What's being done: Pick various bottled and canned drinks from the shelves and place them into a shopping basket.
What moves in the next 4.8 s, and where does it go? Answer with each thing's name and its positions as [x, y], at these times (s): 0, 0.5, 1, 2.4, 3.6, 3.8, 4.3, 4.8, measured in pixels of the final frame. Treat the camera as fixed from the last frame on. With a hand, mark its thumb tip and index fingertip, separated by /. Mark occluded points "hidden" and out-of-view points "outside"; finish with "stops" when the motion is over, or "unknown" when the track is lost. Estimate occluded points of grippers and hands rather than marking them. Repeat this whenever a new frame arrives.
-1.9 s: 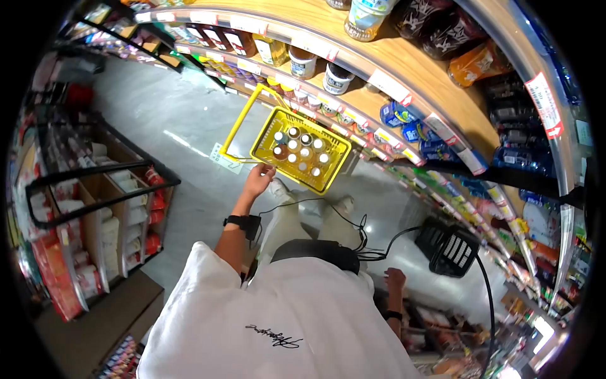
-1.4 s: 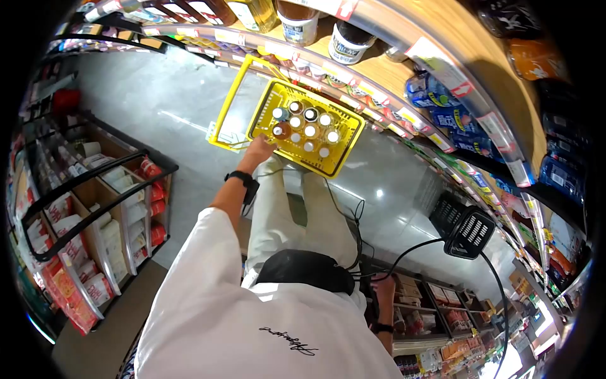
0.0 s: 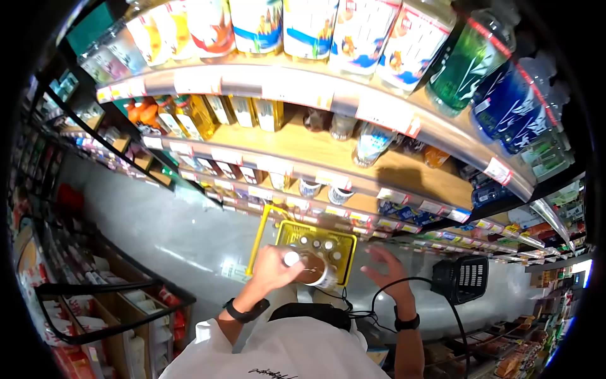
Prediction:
amber tea bottle with white label: [312, 269] [385, 254] [432, 250] [365, 240] [370, 201] [369, 202] [363, 199] [363, 199]
left hand: [305, 258]/[294, 260] [376, 234]/[362, 241] [319, 251]/[318, 251] [261, 242]/[260, 246] [263, 236]/[261, 240] [268, 240]/[266, 245] [281, 278]/[275, 280] [283, 280]/[277, 281]
right hand: [363, 268]/[371, 245] [366, 280]/[373, 245] [401, 262]/[418, 235] [365, 240]/[372, 221] [360, 200]/[368, 191] [361, 200]/[364, 192] [355, 272]/[357, 268] [319, 261]/[319, 255]

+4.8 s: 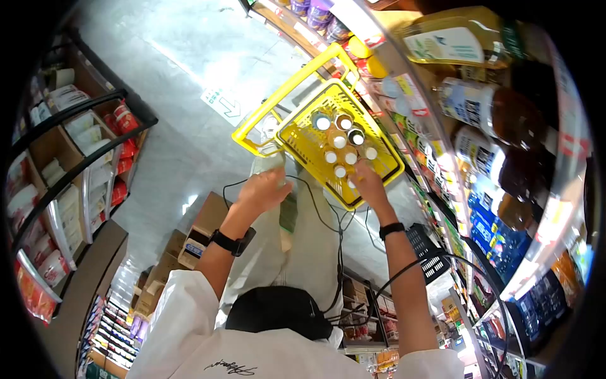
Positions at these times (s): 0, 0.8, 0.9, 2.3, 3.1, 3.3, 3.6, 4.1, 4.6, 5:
tea bottle with light blue label: [343, 123] [347, 125] [356, 143] [416, 334] [528, 337] [557, 312] [569, 289] [567, 253] [572, 252] [566, 261]
left hand: [290, 182]/[279, 177] [285, 174]/[276, 165] [295, 177]/[288, 162] unknown
right hand: [351, 174]/[355, 163] [348, 136]/[356, 128] [363, 159]/[373, 153] [402, 341]/[425, 328] [522, 340]/[536, 336] [552, 314]/[561, 311] [570, 288]/[568, 295] [560, 257]/[563, 258] [560, 252]/[563, 256] [551, 265]/[565, 251]

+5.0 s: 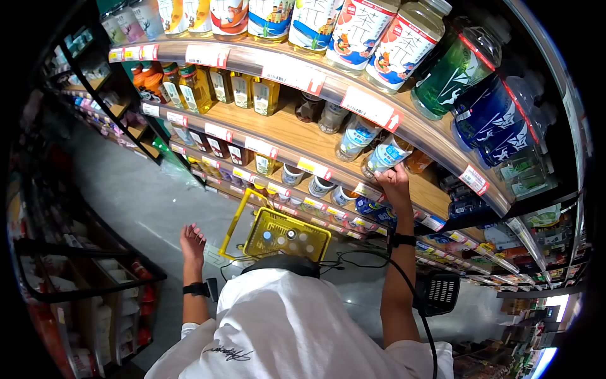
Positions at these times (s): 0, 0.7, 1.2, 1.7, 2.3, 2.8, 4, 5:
tea bottle with light blue label: [386, 156] [355, 195] [331, 157] [326, 126] [331, 128] stops
yellow tea bottle with green neck band: [281, 251] [281, 251] [281, 251] [281, 251] [281, 251] [281, 251] [308, 247] [229, 144]
left hand: [184, 222]/[194, 222] [199, 212]/[203, 212] [324, 169]/[324, 132] [334, 135]/[321, 116] [296, 153]/[294, 131] [231, 261]/[231, 260] [253, 270]/[238, 269] [239, 151]/[217, 116]
right hand: [374, 171]/[381, 156] [351, 182]/[362, 160] [324, 160]/[341, 129] [343, 198]/[342, 192] [322, 248]/[323, 246] [286, 251]/[289, 246] [331, 247]/[336, 256] [262, 222]/[272, 219]

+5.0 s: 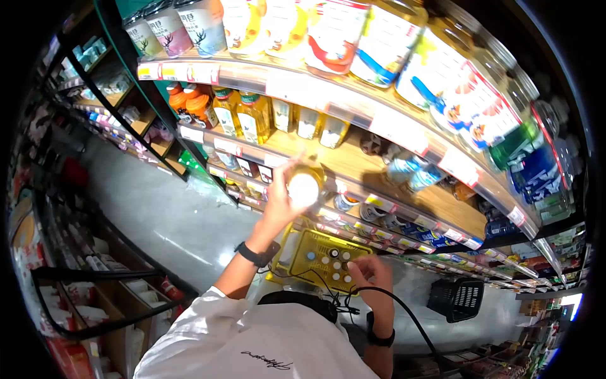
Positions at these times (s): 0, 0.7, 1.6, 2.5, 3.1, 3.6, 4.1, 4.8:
yellow tea bottle with green neck band: [304, 184] [286, 124] [281, 126] [278, 123] [276, 123] hidden hidden [276, 123]
yellow tea bottle with green neck band: [336, 274] [336, 274] [336, 274] [336, 274] [336, 274] [336, 274] [337, 275] [360, 279]
left hand: [318, 193]/[297, 157] [288, 142]/[270, 114] [285, 144]/[254, 125] [279, 146]/[262, 130] [273, 143]/[266, 137] [281, 243]/[274, 238] [294, 304]/[290, 300] [349, 293]/[347, 268]
right hand: [346, 264]/[354, 260] [307, 241]/[313, 241] [323, 255]/[328, 255] [353, 277]/[355, 282] [355, 296]/[357, 301] [353, 289]/[356, 289] [332, 278]/[336, 269] [380, 272]/[388, 266]

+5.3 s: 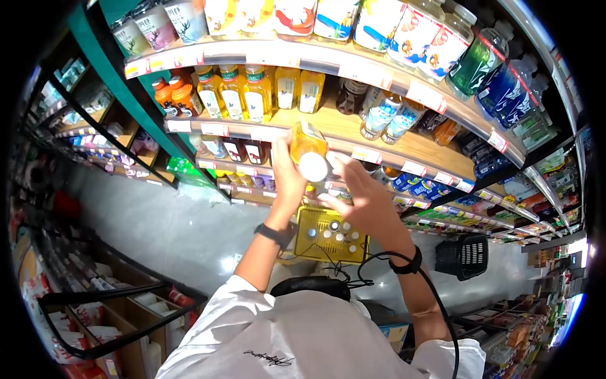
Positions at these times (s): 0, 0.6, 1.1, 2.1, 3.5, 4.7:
yellow tea bottle with green neck band: [309, 152] [287, 99] [283, 97] hidden [282, 103] [282, 103]
yellow tea bottle with green neck band: [352, 248] [352, 248] [352, 248] [351, 248] [338, 171] [309, 107]
left hand: [306, 152]/[292, 132] [297, 115]/[271, 101] [295, 115]/[269, 105] [299, 264]/[283, 262] [323, 184]/[322, 146] [294, 212]/[285, 201]
right hand: [326, 199]/[333, 160] [373, 235]/[380, 222] [391, 252]/[395, 245] [347, 250]/[351, 244] [325, 185]/[351, 147] [319, 130]/[332, 107]

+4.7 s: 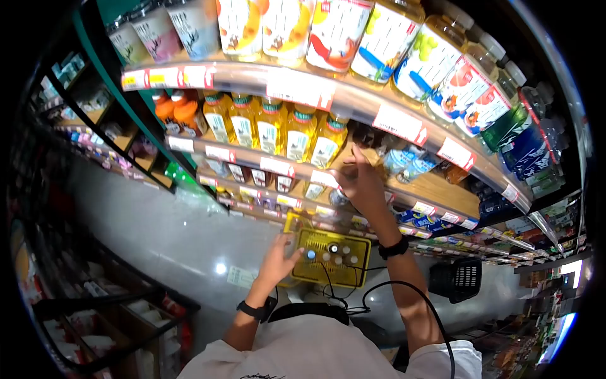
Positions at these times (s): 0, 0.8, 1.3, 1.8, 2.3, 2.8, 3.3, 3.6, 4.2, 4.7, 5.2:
orange drink bottle with white cap: [327, 257] [327, 257] [325, 257] [325, 274] [376, 272] [461, 234] [483, 199] [472, 190] [466, 187] stops
left hand: [301, 249]/[292, 236] [306, 303]/[300, 295] [299, 316]/[292, 311] [295, 298]/[291, 281] [374, 291]/[370, 269] [452, 245]/[458, 215] [441, 213]/[448, 196] [441, 212]/[448, 197] [441, 212]/[448, 197] [438, 215]/[449, 199] [438, 219]/[449, 199]
right hand: [336, 171]/[352, 145] [350, 278]/[350, 273] [322, 259]/[322, 251] [333, 279]/[334, 269] [385, 280]/[398, 256] [457, 241]/[476, 224] [479, 198]/[491, 193] [480, 189]/[485, 183] [474, 183]/[476, 186] [467, 182]/[478, 182] [475, 187]/[479, 180]

